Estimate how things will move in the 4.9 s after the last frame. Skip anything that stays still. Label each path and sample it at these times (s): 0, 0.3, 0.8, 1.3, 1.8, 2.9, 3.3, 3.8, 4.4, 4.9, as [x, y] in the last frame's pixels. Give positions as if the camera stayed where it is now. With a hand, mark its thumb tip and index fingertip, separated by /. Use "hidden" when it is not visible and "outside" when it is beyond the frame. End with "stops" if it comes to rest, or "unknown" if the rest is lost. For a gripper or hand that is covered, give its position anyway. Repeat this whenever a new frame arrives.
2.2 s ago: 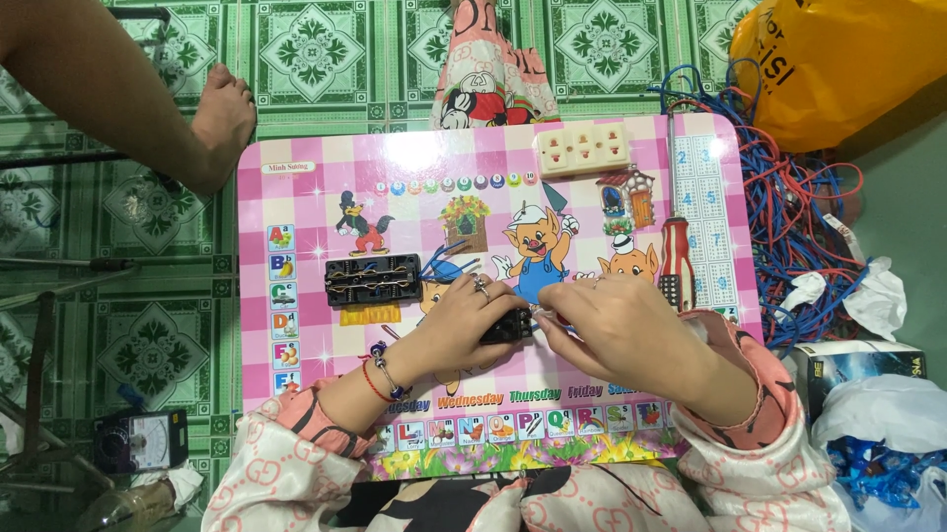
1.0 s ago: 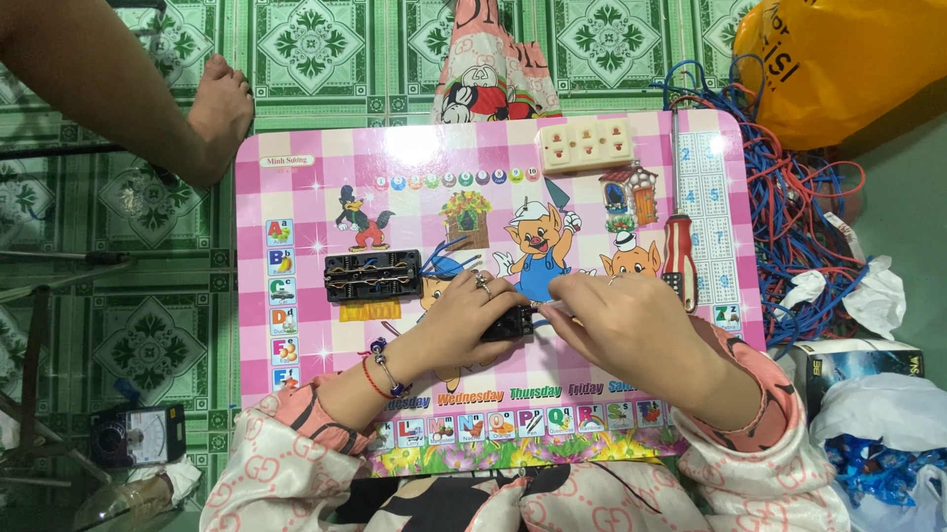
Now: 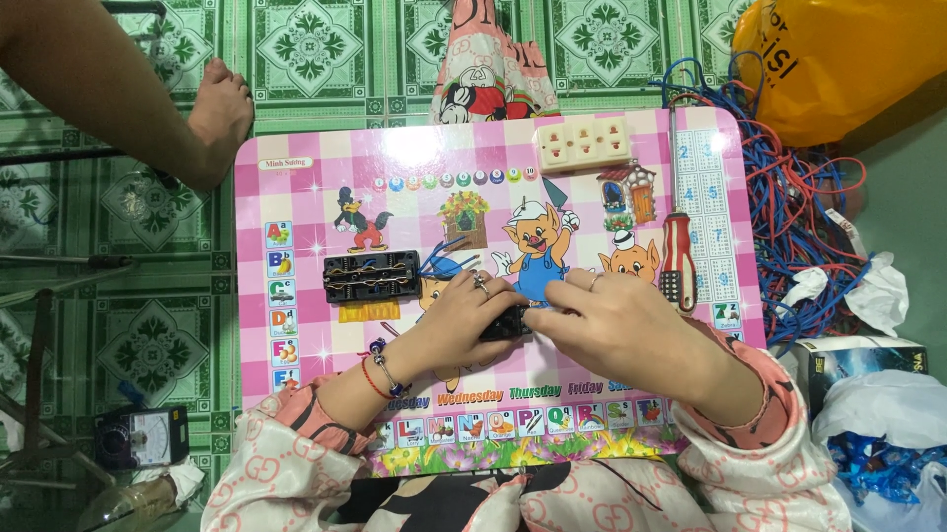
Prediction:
right hand: [546, 322]/[536, 323] [554, 326]/[547, 326] [552, 316]/[550, 316] [552, 319]/[546, 315] [552, 310]/[549, 308] [544, 321]/[550, 317] [541, 305]/[545, 305] [536, 311]/[548, 313] stops

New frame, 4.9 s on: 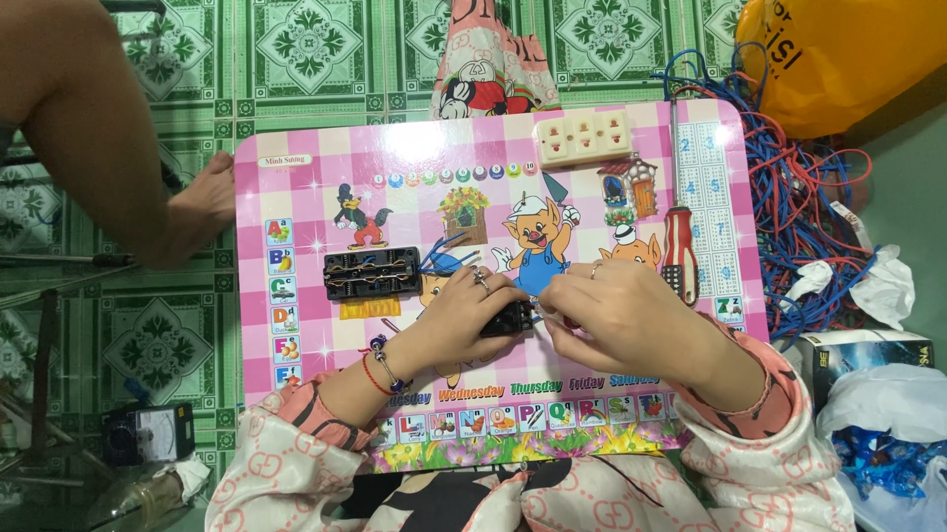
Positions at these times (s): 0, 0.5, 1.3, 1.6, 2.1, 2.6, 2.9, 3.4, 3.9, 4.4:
left hand: [517, 337]/[526, 298] [517, 338]/[527, 298] [514, 338]/[526, 297] [516, 338]/[527, 297] [515, 337]/[527, 296] [516, 337]/[526, 297] [516, 338]/[524, 297] [514, 339]/[525, 296] [531, 310]/[541, 300] [534, 310]/[534, 307]
right hand: [548, 316]/[545, 311] [550, 316]/[552, 316] [545, 301]/[554, 300] [546, 300]/[556, 299] [546, 297]/[557, 297] [539, 303]/[541, 298] [542, 306]/[544, 306] [535, 311]/[540, 312] [535, 312]/[532, 300] [545, 318]/[539, 279]

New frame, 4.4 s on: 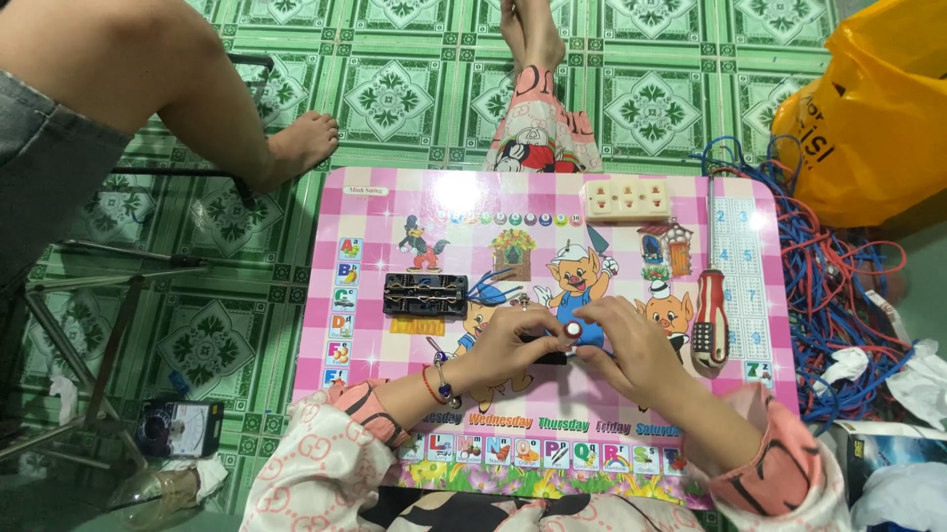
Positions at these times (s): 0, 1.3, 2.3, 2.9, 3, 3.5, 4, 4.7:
red and white handled large screwdriver: [712, 293] [712, 293] [712, 293] [759, 267] [800, 261] [679, 298] [644, 280] [635, 292]
small clear tester screwdriver: [571, 331] [554, 325] [557, 275] [531, 248] [528, 249] [513, 262] stops
left hand: [567, 344]/[568, 340] [570, 342]/[566, 348] [539, 295]/[541, 288] [510, 250]/[510, 233] [502, 246]/[502, 233] [588, 342]/[613, 337] [584, 324]/[606, 323] [578, 323]/[596, 324]
right hand: [577, 350]/[575, 316] [577, 340]/[576, 340] [565, 340]/[566, 327] [760, 303]/[789, 277] [812, 296]/[846, 272] [690, 292]/[737, 250] [625, 274]/[663, 224] [605, 310]/[632, 259]

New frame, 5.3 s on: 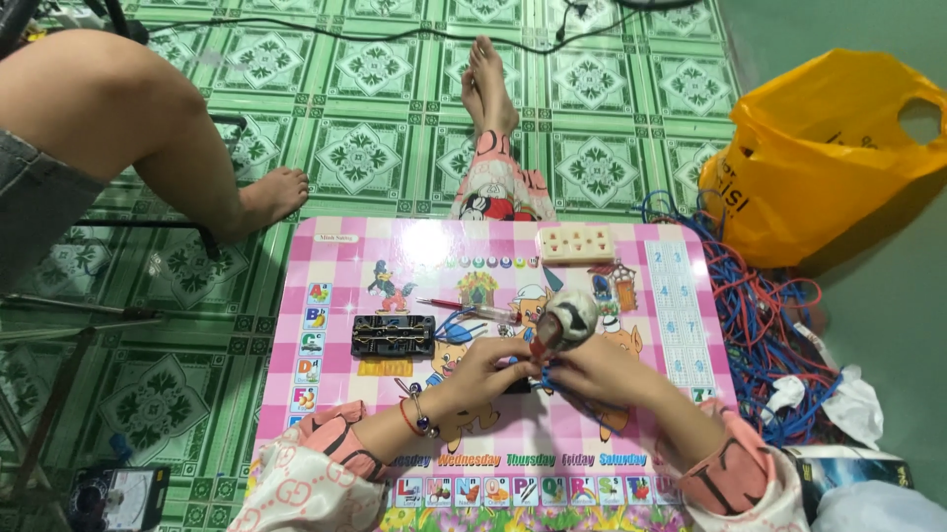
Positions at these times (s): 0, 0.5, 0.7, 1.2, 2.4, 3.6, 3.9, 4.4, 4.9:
red and white handled large screwdriver: [556, 331] [543, 319] [554, 343] [574, 351] [566, 337] [549, 352] [545, 336] [530, 337] [572, 389]
left hand: [538, 365]/[546, 361] [536, 358]/[544, 361] [541, 368]/[543, 366] [540, 367]/[553, 363] [542, 369]/[547, 363] [536, 370]/[536, 372] [537, 368]/[536, 371] [529, 364]/[528, 375] [542, 379]/[541, 373]
right hand: [549, 371]/[541, 356] [534, 378]/[546, 371] [535, 375]/[548, 367] [527, 367]/[544, 372] [536, 369]/[539, 369] [536, 375]/[543, 336] [526, 369]/[540, 365] [533, 375]/[540, 368] [530, 376]/[541, 368]

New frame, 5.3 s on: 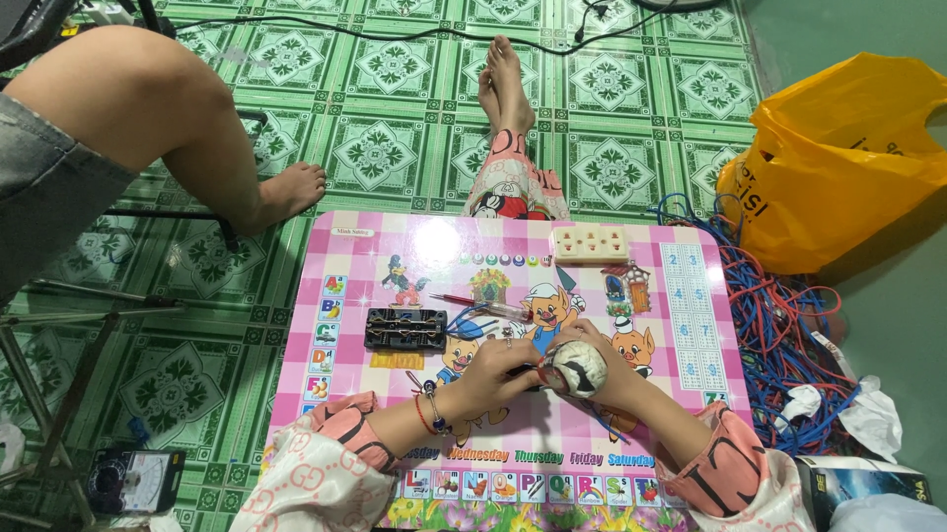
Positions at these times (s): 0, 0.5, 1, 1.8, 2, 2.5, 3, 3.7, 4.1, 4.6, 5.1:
red and white handled large screwdriver: [568, 371] [560, 359] [547, 320] [537, 331] [551, 341] [544, 358] [549, 365] [568, 331] [580, 351] [561, 325] [542, 323]
left hand: [548, 374]/[546, 370] [548, 371]/[538, 370] [535, 355]/[552, 361] [544, 368]/[539, 378] [537, 371]/[532, 381] [535, 375]/[539, 385] [548, 380]/[531, 376] [544, 368]/[551, 364] [549, 374]/[553, 368] [538, 363]/[547, 370] [542, 362]/[541, 364]
right hand: [543, 376]/[565, 368] [549, 377]/[554, 347] [535, 374]/[540, 372] [534, 378]/[544, 371] [532, 373]/[541, 371] [539, 380]/[551, 370] [538, 386]/[548, 358] [543, 378]/[547, 372] [532, 382]/[546, 372] [534, 377]/[540, 373] [555, 379]/[549, 370]

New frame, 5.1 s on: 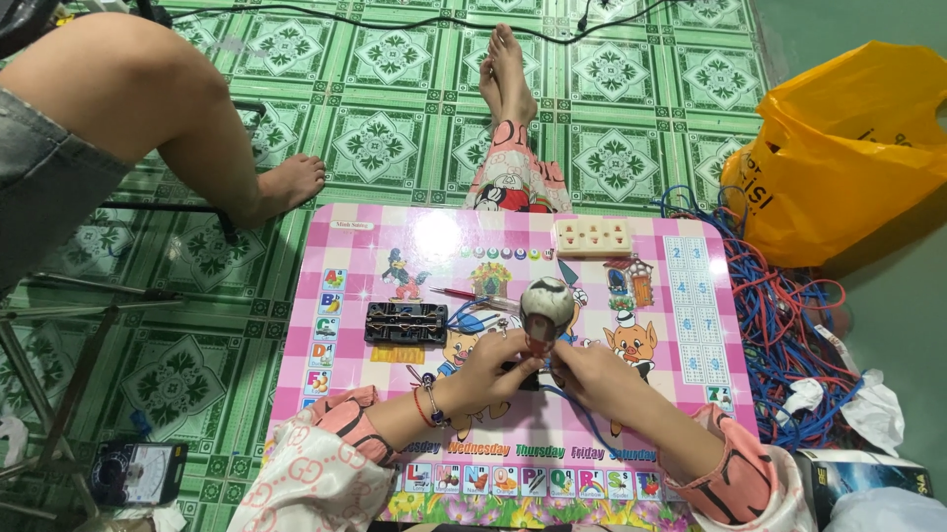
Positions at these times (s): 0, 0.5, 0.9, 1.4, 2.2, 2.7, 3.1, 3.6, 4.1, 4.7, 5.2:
red and white handled large screwdriver: [545, 316] [550, 351] [542, 354] [576, 368] [558, 347] [565, 345] [550, 344] [552, 346] [573, 365] [544, 340] [533, 328]
left hand: [545, 356]/[543, 358] [544, 366]/[539, 361] [535, 371]/[537, 366] [548, 367]/[550, 366] [542, 369]/[544, 368] [548, 369]/[542, 367] [537, 368]/[533, 375] [552, 371]/[532, 365] [548, 367]/[548, 368] [542, 363]/[536, 367] [545, 359]/[539, 363]
right hand: [557, 373]/[551, 363] [548, 372]/[561, 361] [546, 378]/[554, 370] [547, 385]/[545, 360] [542, 379]/[548, 350] [544, 377]/[550, 354] [538, 372]/[544, 366] [539, 380]/[543, 358] [544, 385]/[550, 347] [541, 372]/[544, 359] [539, 368]/[545, 371]

